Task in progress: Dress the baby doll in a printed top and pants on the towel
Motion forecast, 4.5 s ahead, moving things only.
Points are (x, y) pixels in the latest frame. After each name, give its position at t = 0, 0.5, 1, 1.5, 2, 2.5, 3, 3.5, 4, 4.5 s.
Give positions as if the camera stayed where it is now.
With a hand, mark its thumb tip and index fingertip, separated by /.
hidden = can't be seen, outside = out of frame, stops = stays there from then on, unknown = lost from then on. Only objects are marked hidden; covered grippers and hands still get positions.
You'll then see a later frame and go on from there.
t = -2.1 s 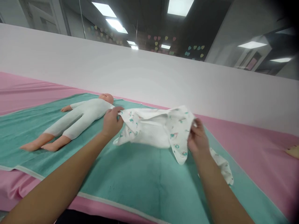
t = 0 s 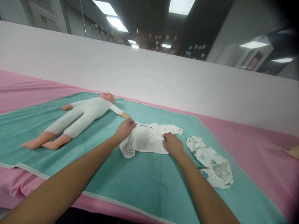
left hand: (136, 124)/(135, 127) (140, 126)/(141, 121) (155, 155)/(157, 147) (153, 151)/(154, 150) (152, 160)/(154, 159) (137, 128)/(135, 125) (120, 120)/(124, 119) (131, 124)/(129, 122) (120, 122)/(116, 122) (123, 119)/(118, 121)
right hand: (166, 140)/(164, 139) (182, 136)/(177, 129) (155, 144)/(151, 135) (156, 140)/(154, 134) (152, 132)/(153, 127) (155, 133)/(155, 131) (156, 133)/(154, 131) (156, 133)/(154, 131) (156, 133)/(154, 131) (146, 131)/(145, 127)

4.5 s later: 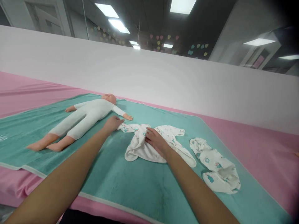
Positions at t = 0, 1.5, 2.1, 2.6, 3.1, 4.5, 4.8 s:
white printed baby top: (152, 143) (155, 143) (155, 143) (156, 143) (156, 143) (162, 141) (167, 146)
left hand: (124, 120)/(119, 122) (116, 122)/(113, 123) (114, 122)/(114, 120) (116, 124)/(120, 121) (122, 121)/(126, 118) (159, 162)/(156, 164) (158, 166)/(156, 169)
right hand: (147, 133)/(146, 128) (145, 138)/(144, 128) (143, 140)/(142, 130) (140, 141)/(138, 130) (141, 139)/(139, 132) (192, 149)/(189, 145) (195, 140)/(191, 139)

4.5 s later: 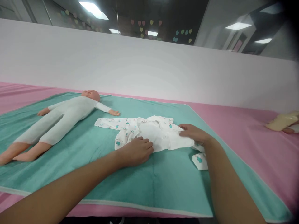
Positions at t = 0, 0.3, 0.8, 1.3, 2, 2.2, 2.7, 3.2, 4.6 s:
white printed baby top: (150, 133) (155, 136) (149, 140) (146, 139) (143, 138) (143, 138) (145, 139) (145, 139) (142, 139)
left hand: (149, 152)/(146, 155) (147, 157)/(145, 160) (133, 129)/(135, 126) (135, 122)/(135, 117) (128, 120)/(128, 120) (128, 120)/(129, 120) (131, 122)/(134, 119) (136, 125)/(140, 121) (139, 125)/(141, 120)
right hand: (180, 135)/(177, 132) (182, 127)/(178, 126) (171, 131)/(169, 126) (159, 125)/(157, 131) (174, 120)/(176, 124) (177, 123)/(179, 122) (188, 125)/(186, 124) (161, 129)/(159, 123) (149, 133)/(149, 127)

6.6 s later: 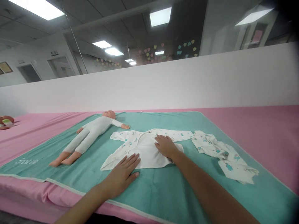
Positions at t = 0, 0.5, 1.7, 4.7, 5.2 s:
white printed baby top: (147, 149) (146, 147) (138, 144) (132, 147) (130, 145)
baby doll with white cloth body: (96, 128) (96, 128) (96, 128) (162, 141) (163, 142)
left hand: (137, 174)/(142, 159) (145, 147)/(146, 141) (149, 169)/(157, 164) (131, 146)/(133, 145) (125, 132)/(123, 136)
right hand: (156, 142)/(154, 139) (147, 151)/(146, 144) (178, 143)/(178, 141) (167, 132)/(162, 136) unknown

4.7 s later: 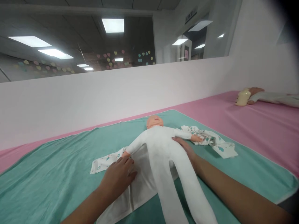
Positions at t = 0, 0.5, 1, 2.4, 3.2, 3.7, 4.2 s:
white printed baby top: (143, 174) (136, 172) (135, 175) (129, 176) (135, 182) (171, 173) (163, 163)
baby doll with white cloth body: (164, 149) (164, 149) (163, 149) (144, 167) (148, 166) (148, 166) (142, 162)
left hand: (133, 172)/(134, 169) (116, 156)/(115, 162) (118, 155)/(118, 161) (138, 156)/(131, 162) (140, 150)/(143, 150) (169, 143)/(171, 136) (155, 139)/(160, 139)

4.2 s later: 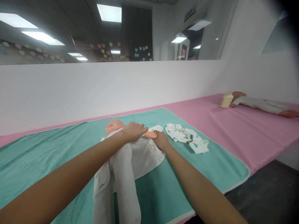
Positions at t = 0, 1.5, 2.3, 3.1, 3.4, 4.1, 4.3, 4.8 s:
white printed baby top: (143, 157) (123, 151) (122, 154) (131, 151) (131, 152) (127, 150) (126, 149) (129, 147)
baby doll with white cloth body: (119, 154) (120, 163) (120, 163) (130, 158) (129, 158) (128, 159) (128, 159) (133, 157)
left hand: (138, 134)/(142, 135) (108, 139)/(112, 143) (115, 179)/(117, 185) (120, 128)/(120, 125) (130, 137)/(132, 132) (117, 176)/(117, 176) (120, 168)/(120, 173) (134, 162)/(135, 165)
right hand: (152, 135)/(153, 138) (149, 167)/(129, 163) (150, 132)/(149, 131) (145, 143)/(141, 138) (143, 142)/(142, 141) (139, 143)/(148, 148) (141, 142)/(149, 146) (143, 139)/(146, 143)

